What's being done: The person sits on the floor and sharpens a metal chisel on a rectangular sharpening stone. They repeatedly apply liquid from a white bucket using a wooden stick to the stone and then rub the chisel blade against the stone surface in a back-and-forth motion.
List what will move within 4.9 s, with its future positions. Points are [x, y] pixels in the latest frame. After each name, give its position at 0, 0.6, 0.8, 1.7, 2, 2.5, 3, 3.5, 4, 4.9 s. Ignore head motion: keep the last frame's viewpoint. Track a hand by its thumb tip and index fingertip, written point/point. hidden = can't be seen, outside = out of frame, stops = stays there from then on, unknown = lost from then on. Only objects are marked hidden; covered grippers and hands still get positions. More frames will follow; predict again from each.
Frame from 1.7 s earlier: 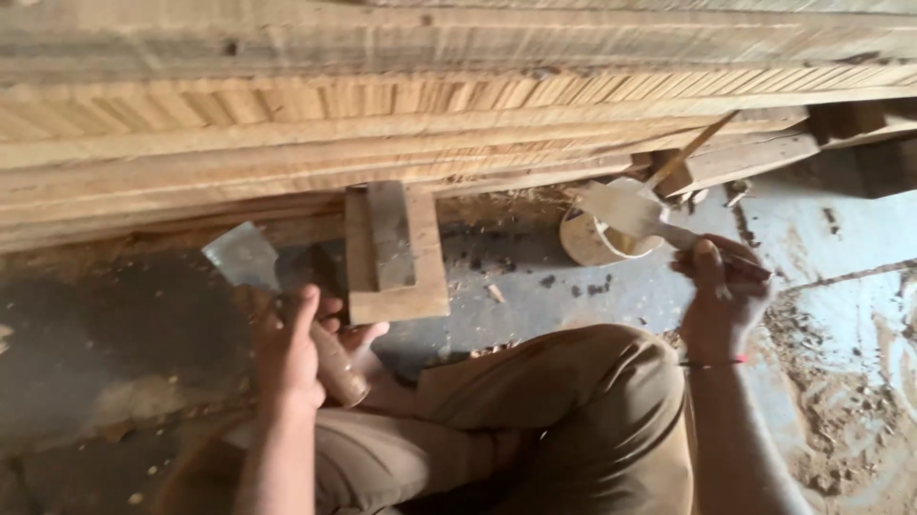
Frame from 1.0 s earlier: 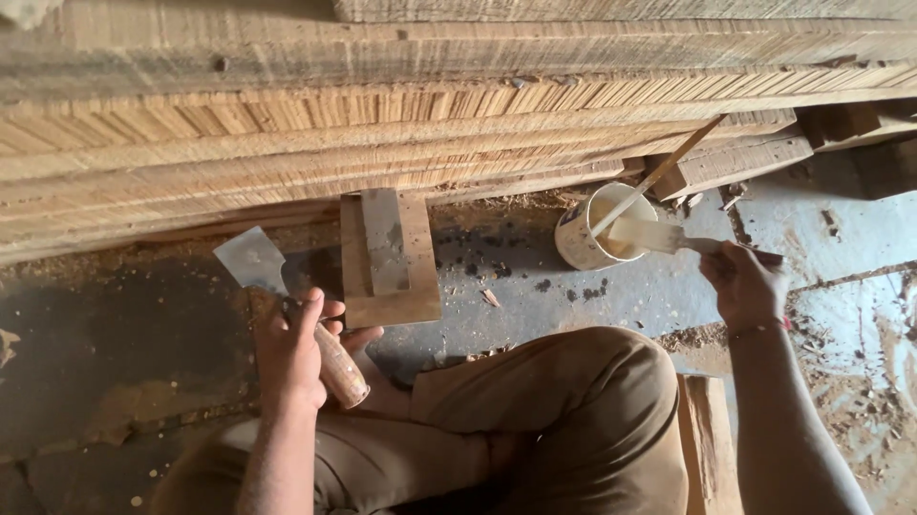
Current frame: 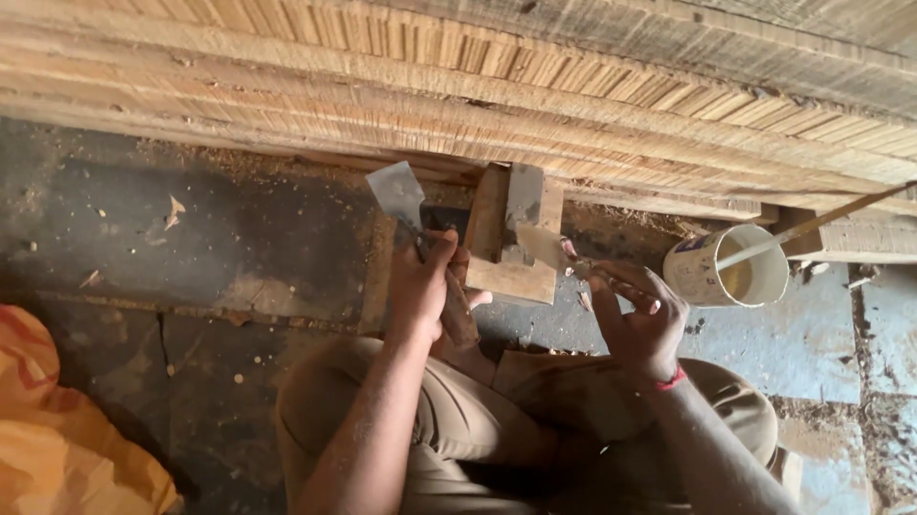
wide chisel with thick wooden handle: [426, 250] [446, 268] [509, 279] [623, 254] [635, 242] [625, 250] [614, 211] [612, 216] [617, 229] [590, 237]
chisel with slim dark red handle: [585, 267] [797, 324] [778, 286] stops
left hand: [452, 242]/[450, 247] [446, 264]/[452, 241] [524, 274]/[512, 251] [625, 259]/[613, 232] [629, 227]/[626, 219] [623, 260]/[608, 252] [630, 231]/[602, 219] [619, 237]/[594, 231] [624, 242]/[610, 235] [592, 265]/[577, 253]
right hand: [604, 286]/[607, 271] [844, 329]/[845, 335] [765, 306]/[777, 295] [662, 262]/[662, 243] [669, 264]/[665, 261] [652, 273]/[654, 238] [635, 235]/[635, 213] [637, 237]/[634, 214] [640, 246]/[626, 230] [623, 253]/[611, 231]

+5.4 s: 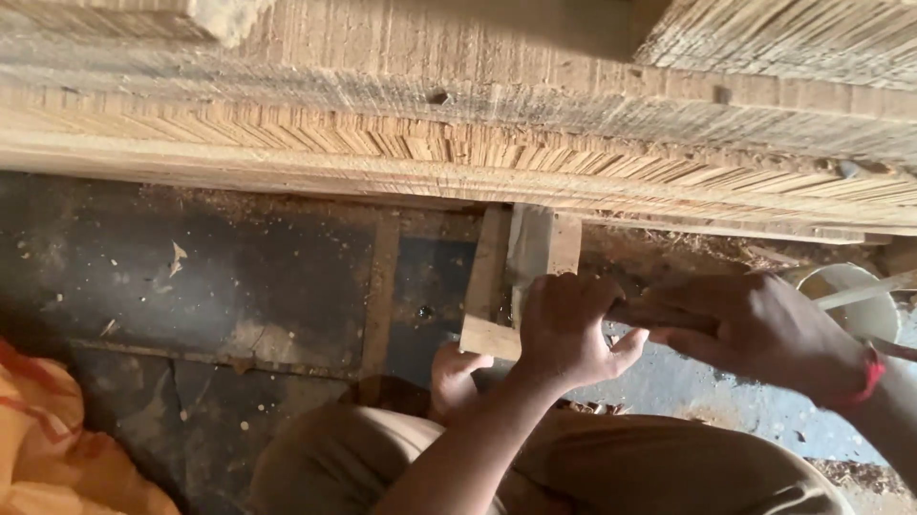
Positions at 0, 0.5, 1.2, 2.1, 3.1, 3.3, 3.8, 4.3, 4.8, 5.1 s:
wide chisel with thick wooden handle: [616, 310] [621, 350] [624, 333] [592, 375] [642, 270] [627, 291] [615, 348] [609, 365] [605, 316] [620, 368]
left hand: [638, 308]/[620, 285] [626, 362]/[614, 330] [618, 360]/[595, 335] [601, 334]/[586, 317] [649, 291]/[628, 284] [647, 292]/[622, 279] [619, 322]/[598, 319] [627, 345]/[598, 347] [622, 325]/[595, 314] [636, 355]/[613, 348]
right hand: [666, 333]/[645, 317] [639, 355]/[632, 324] [649, 363]/[643, 321] [608, 372]/[593, 325] [669, 302]/[659, 282] [668, 330]/[657, 311] [631, 376]/[613, 346] [623, 351]/[615, 318] [621, 346]/[610, 308] [646, 404]/[628, 368]

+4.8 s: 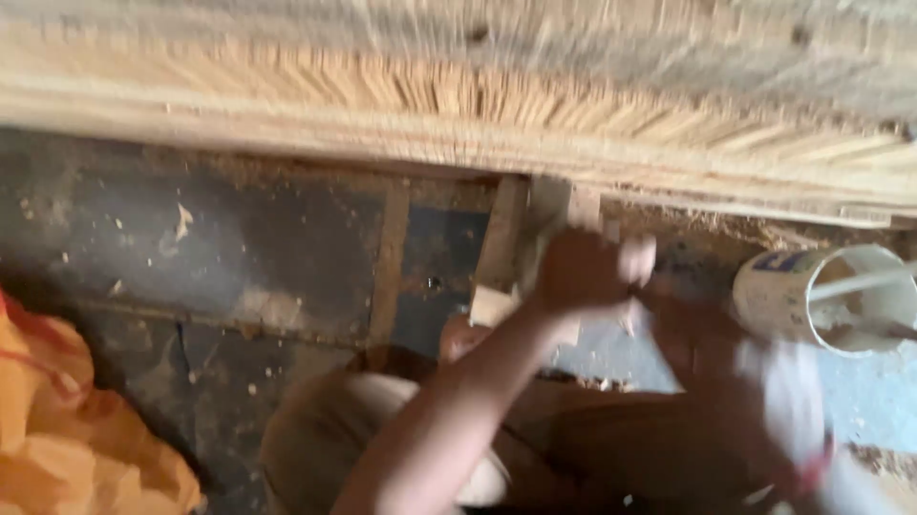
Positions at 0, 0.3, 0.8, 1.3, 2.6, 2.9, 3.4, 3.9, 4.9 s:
wide chisel with thick wooden handle: [635, 290] [647, 343] [657, 293] [658, 290] [628, 349] [631, 276] [614, 333] [619, 339] [641, 299]
left hand: [649, 301]/[622, 289] [663, 331]/[639, 323] [688, 258]/[655, 270] [666, 300]/[636, 292] [646, 306]/[642, 289] [647, 283]/[612, 280] [637, 319]/[618, 312] [643, 303]/[615, 293] [659, 284]/[627, 273]
right hand: [652, 319]/[643, 281] [674, 378]/[657, 342] [698, 304]/[680, 262] [688, 286]/[671, 264] [659, 364]/[651, 325] [659, 327]/[655, 287] [622, 367]/[628, 314] [646, 371]/[640, 332] [640, 315]/[634, 283]

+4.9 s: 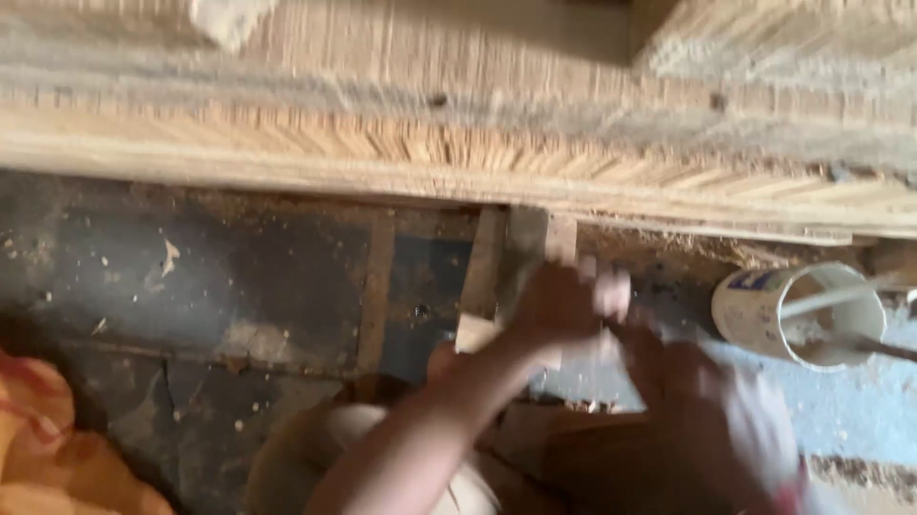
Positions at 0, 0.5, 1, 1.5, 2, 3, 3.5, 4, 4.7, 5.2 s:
wide chisel with thick wooden handle: [613, 323] [614, 277] [619, 257] [613, 281] [625, 334] [616, 315] [621, 307] [617, 289] [605, 360] [623, 388]
left hand: [632, 307]/[601, 296] [620, 309]/[605, 285] [635, 269]/[610, 256] [637, 279]/[608, 282] [628, 339]/[614, 325] [627, 318]/[605, 314] [628, 321]/[609, 307] [632, 316]/[618, 284] [624, 345]/[614, 329] [633, 371]/[634, 355]
right hand: [611, 340]/[604, 309] [624, 320]/[612, 296] [659, 290]/[634, 262] [648, 325]/[622, 290] [654, 369]/[622, 328] [647, 359]/[617, 318] [638, 351]/[627, 315] [621, 330]/[606, 298] [626, 392]/[610, 361] [648, 413]/[636, 350]

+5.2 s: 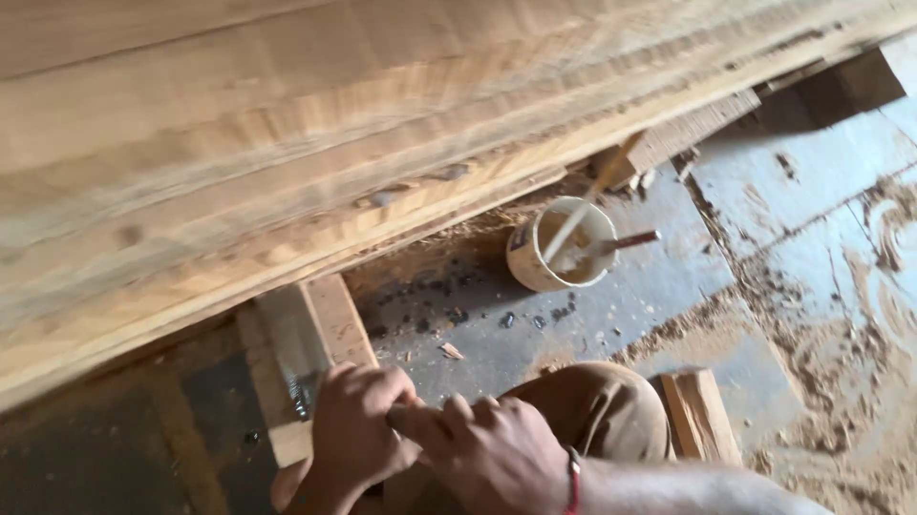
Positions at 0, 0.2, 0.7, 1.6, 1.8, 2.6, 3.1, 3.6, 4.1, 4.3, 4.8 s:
wide chisel with thick wooden handle: [397, 418] [363, 338] [343, 365] [464, 483] outside outside outside outside outside outside [551, 397]
left hand: [416, 388]/[403, 377] [394, 327]/[375, 336] [364, 350]/[348, 350] outside/[344, 496] outside outside outside outside outside outside outside
right hand: [414, 432]/[377, 384] [397, 356]/[387, 350] [377, 386]/[377, 361] [518, 491]/[504, 436] outside/[527, 471] outside/[552, 469] [555, 512]/[536, 451] [545, 504]/[527, 442] outside/[515, 463] [539, 512]/[512, 450] [606, 428]/[595, 384]

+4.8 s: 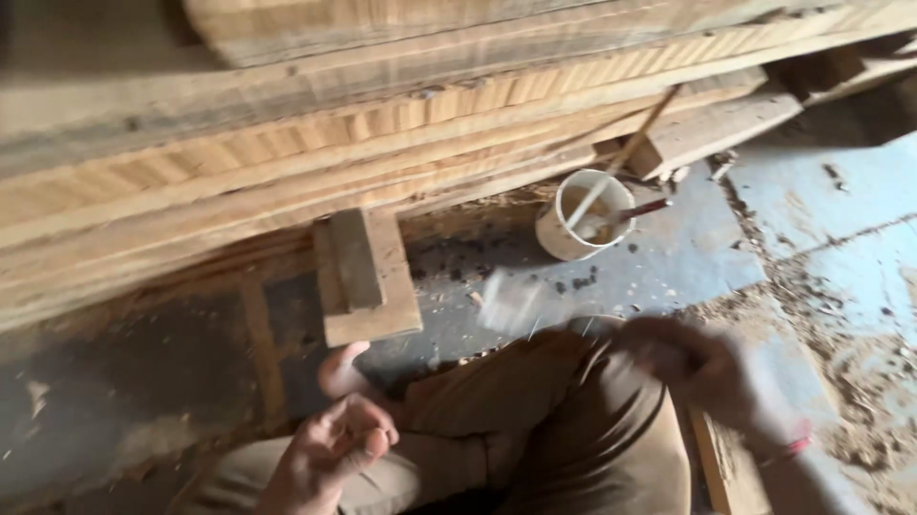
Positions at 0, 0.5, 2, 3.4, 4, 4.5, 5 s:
wide chisel with thick wooden handle: [587, 326] [616, 193] [404, 253] [379, 236] [401, 268] [418, 284] [419, 299]
left hand: [381, 440]/[389, 399] [373, 420]/[377, 386] [367, 313]/[320, 249] [401, 323]/[329, 270] [420, 355]/[344, 282] [438, 363]/[356, 289] [433, 375]/[357, 318]
right hand: [637, 359]/[632, 320] [617, 205]/[622, 196] [457, 261]/[451, 237] [405, 246]/[369, 243] [421, 264]/[397, 257] [451, 285]/[418, 279] [441, 287]/[403, 280]

